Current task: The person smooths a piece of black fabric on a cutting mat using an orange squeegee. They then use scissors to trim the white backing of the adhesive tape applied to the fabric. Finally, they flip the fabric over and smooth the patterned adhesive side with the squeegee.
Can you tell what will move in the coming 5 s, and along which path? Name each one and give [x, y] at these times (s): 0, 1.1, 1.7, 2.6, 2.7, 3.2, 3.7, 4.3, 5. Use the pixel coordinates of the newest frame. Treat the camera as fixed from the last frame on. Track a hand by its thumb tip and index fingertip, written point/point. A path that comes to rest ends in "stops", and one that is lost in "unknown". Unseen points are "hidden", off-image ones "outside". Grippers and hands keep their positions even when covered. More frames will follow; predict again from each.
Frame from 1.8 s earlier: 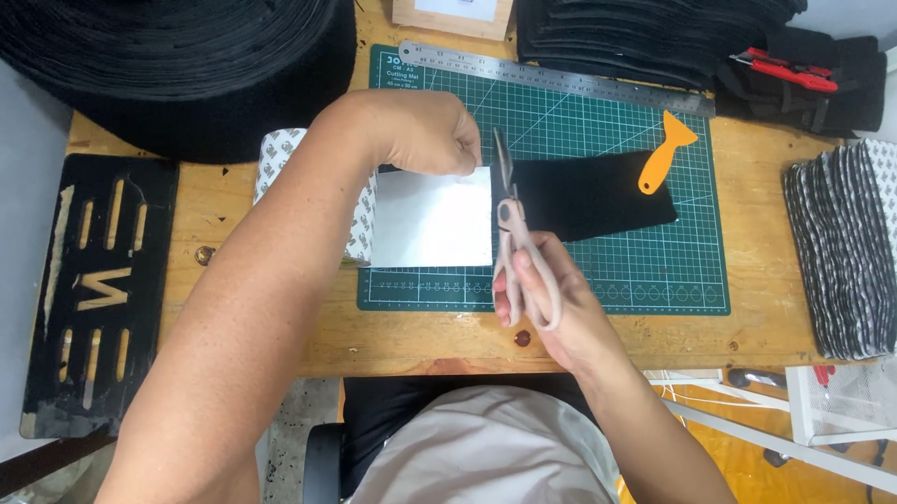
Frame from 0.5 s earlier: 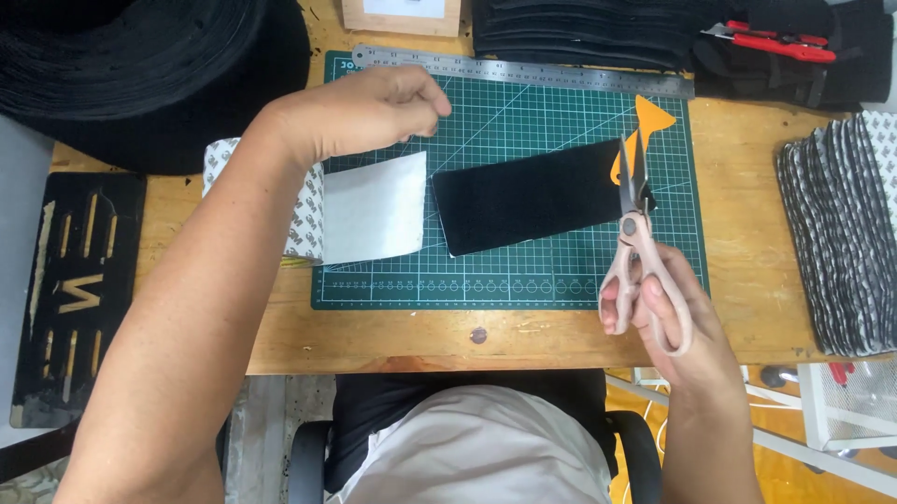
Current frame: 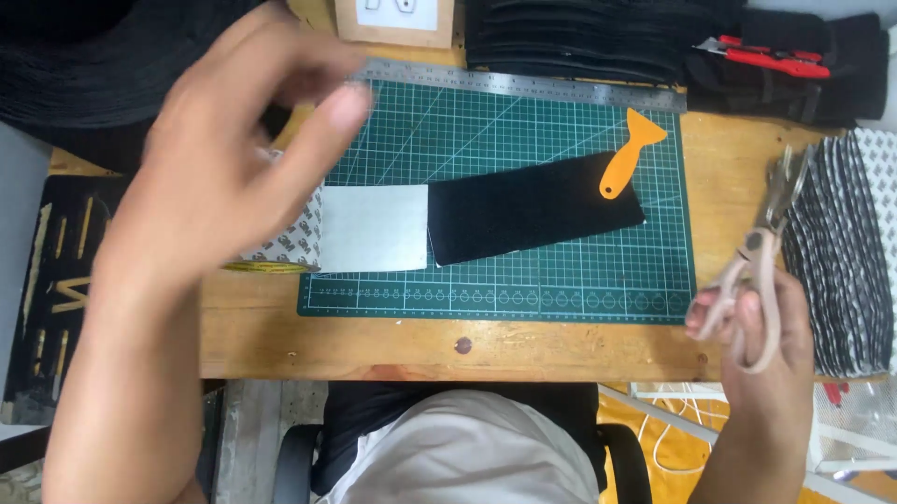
beige-handled scissors: [757, 259] [769, 257] [759, 270] [753, 229] stops
roll of white patterned tape: [273, 224] [260, 223] [215, 226] [249, 217] stops
black fabric strip with patterned backing: [534, 209] [534, 209] [534, 209] [534, 209] [534, 209] [542, 202] [529, 188] [554, 196] [534, 189]
orange plastic squeegee: [631, 151] [631, 151] [631, 151] [631, 151] [631, 151] [638, 146] [667, 130] [659, 132] [666, 126]
left hand: [355, 100]/[357, 83] [281, 283]/[271, 205] [243, 279]/[267, 210] [304, 224]/[252, 178] [355, 225]/[323, 170] [490, 244]/[474, 156] [450, 183]/[460, 115] [459, 187]/[473, 177] [468, 204]/[470, 217]
right hand: [745, 302]/[735, 268] [752, 283]/[757, 258] [740, 271]/[771, 248] [678, 193]/[711, 166] [634, 174]/[666, 154] [632, 169]/[667, 145] [669, 163]/[678, 148] [665, 161]/[673, 129] [662, 163]/[677, 112]

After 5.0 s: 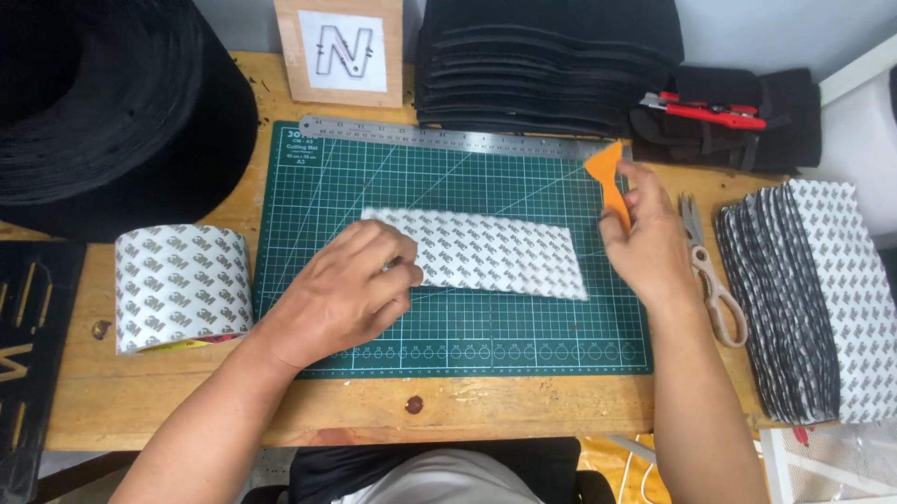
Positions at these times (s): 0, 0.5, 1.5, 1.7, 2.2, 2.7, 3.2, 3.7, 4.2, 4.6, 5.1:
orange plastic squeegee: [610, 182] [553, 214] [524, 241] [498, 258] [498, 300] [504, 339] [536, 292] [528, 332] [535, 349] [531, 322] [534, 329]
left hand: [408, 271]/[407, 285] [407, 273]/[420, 254] [414, 269]/[438, 256] [417, 270]/[442, 252] [427, 271]/[454, 262] [434, 274]/[453, 262] [446, 288]/[475, 268] [446, 288]/[473, 273] stops
right hand: [607, 219]/[618, 171] [569, 226]/[556, 213] [517, 249]/[508, 230] [494, 262]/[479, 256] [512, 308]/[481, 297] [524, 339]/[483, 327] [529, 294]/[505, 273] [542, 334]/[504, 312] [554, 346]/[509, 327] [530, 317]/[499, 299] [543, 327]/[507, 307]

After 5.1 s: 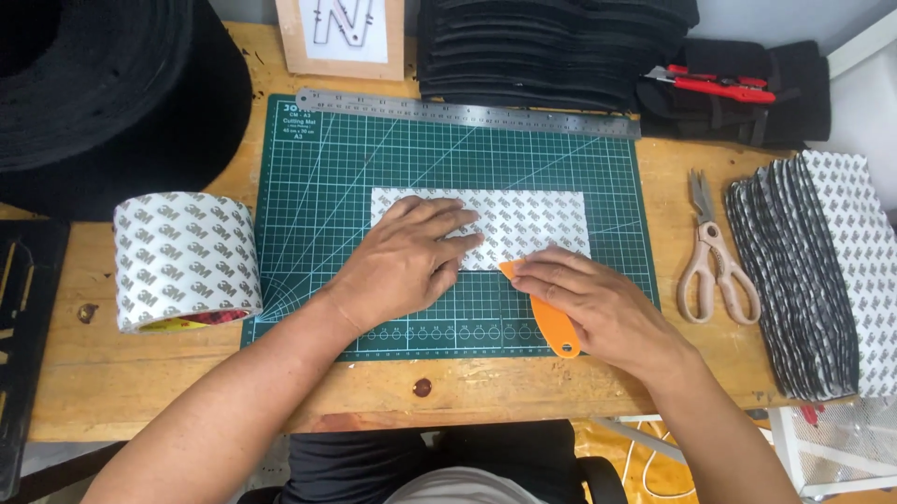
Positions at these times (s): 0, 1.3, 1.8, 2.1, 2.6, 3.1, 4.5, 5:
black fabric strip with patterned backing: [479, 230] [481, 232] [480, 233] [477, 235] [478, 234] [479, 233] [462, 245] [463, 246]
orange plastic squeegee: [544, 307] [564, 314] [593, 310] [509, 268] [500, 293] [505, 308] [449, 303] [449, 324]
left hand: [454, 260]/[475, 247] [456, 260]/[476, 251] [457, 256]/[479, 239] [426, 243]/[471, 205] [420, 241]/[465, 215] [422, 239]/[465, 216] [380, 171]/[429, 166] [376, 171]/[444, 191]
right hand: [554, 303]/[516, 282] [568, 310]/[529, 298] [583, 310]/[546, 298] [506, 269]/[473, 252] [503, 291]/[469, 282] [512, 303]/[476, 295] [458, 299]/[428, 285] [447, 325]/[423, 307]

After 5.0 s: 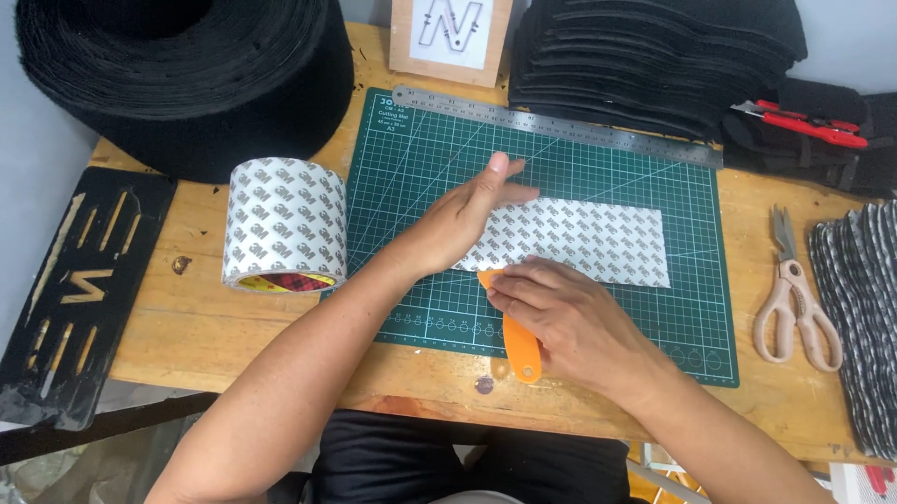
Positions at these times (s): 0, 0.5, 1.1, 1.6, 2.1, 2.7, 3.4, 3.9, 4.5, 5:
orange plastic squeegee: [516, 323] [494, 282] [479, 313] [473, 332] [537, 277] [574, 325] [612, 330] [688, 313] [724, 328] [640, 233]
left hand: [496, 150]/[535, 187] [497, 148]/[529, 170] [495, 147]/[526, 167] [500, 154]/[526, 170] [513, 176]/[547, 182] [526, 227]/[539, 211] [547, 274]/[566, 240] [546, 276]/[571, 240] [534, 282]/[570, 250] [539, 243]/[548, 212]
right hand: [513, 324]/[491, 302] [486, 276]/[468, 250] [479, 314]/[463, 291] [484, 327]/[459, 309] [546, 284]/[517, 259] [574, 334]/[541, 297] [615, 335]/[586, 292] [663, 316]/[662, 274] [680, 340]/[684, 295] [623, 237]/[608, 216]

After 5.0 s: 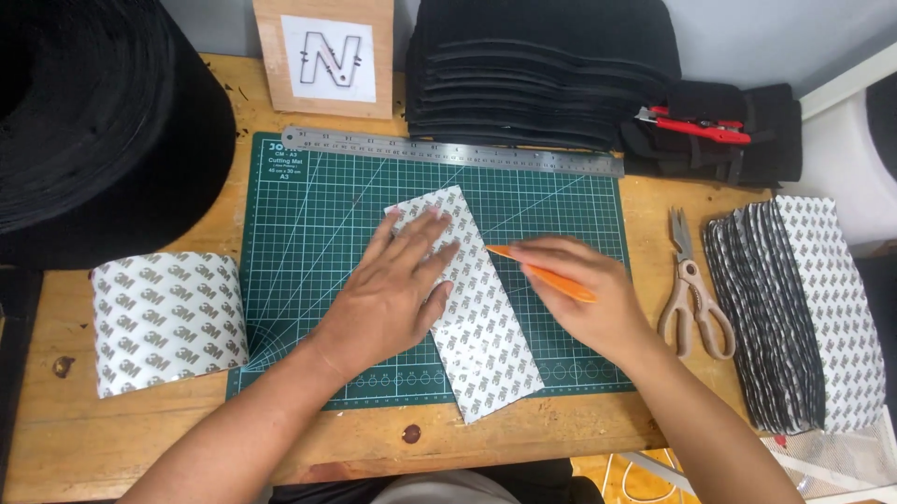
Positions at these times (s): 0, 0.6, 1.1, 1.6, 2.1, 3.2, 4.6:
black fabric strip with patterned backing: [462, 300] [459, 301] [456, 303] [466, 307] [464, 307] [461, 308] [439, 289]
orange plastic squeegee: [542, 272] [524, 318] [555, 407] [541, 333] [435, 286] [478, 404] [580, 279]
left hand: [449, 290]/[457, 255] [453, 291]/[440, 234] [452, 289]/[441, 225] [378, 249]/[418, 205] [377, 253]/[400, 190] [375, 264]/[414, 208] [449, 308]/[462, 281]
right hand: [529, 274]/[511, 258] [534, 320]/[493, 302] [585, 398]/[523, 383] [530, 334]/[513, 304] [446, 281]/[411, 268] [506, 394]/[445, 375] [561, 280]/[548, 265]

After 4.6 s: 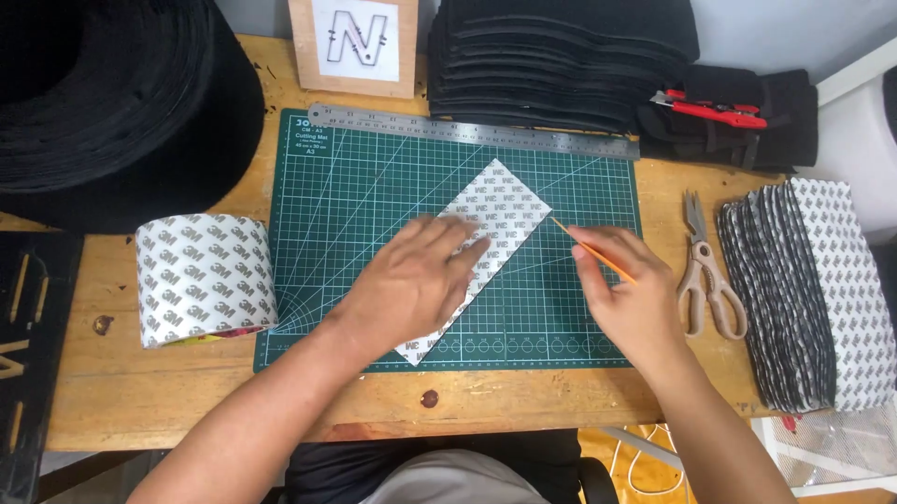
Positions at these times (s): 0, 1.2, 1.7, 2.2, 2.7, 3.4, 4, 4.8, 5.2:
black fabric strip with patterned backing: [458, 260] [465, 280] [465, 261] [461, 248] [460, 248] [460, 249] [467, 258] stops
orange plastic squeegee: [596, 252] [532, 294] [554, 258] [518, 289] [532, 355] [549, 394] [511, 258] [551, 140] [599, 119]
left hand: [468, 278]/[481, 253] [466, 258]/[465, 214] [470, 238]/[463, 199] [474, 216]/[475, 185] [472, 215]/[475, 183] [475, 216]/[475, 177] [464, 214]/[469, 193] [461, 219]/[470, 198] [465, 228]/[478, 212]
right hand: [577, 253]/[565, 237] [543, 292]/[503, 277] [553, 261]/[523, 246] [535, 286]/[495, 271] [544, 347]/[502, 334] [561, 395]/[513, 381] [505, 284]/[510, 284] [539, 151]/[546, 159] [582, 128]/[579, 135]

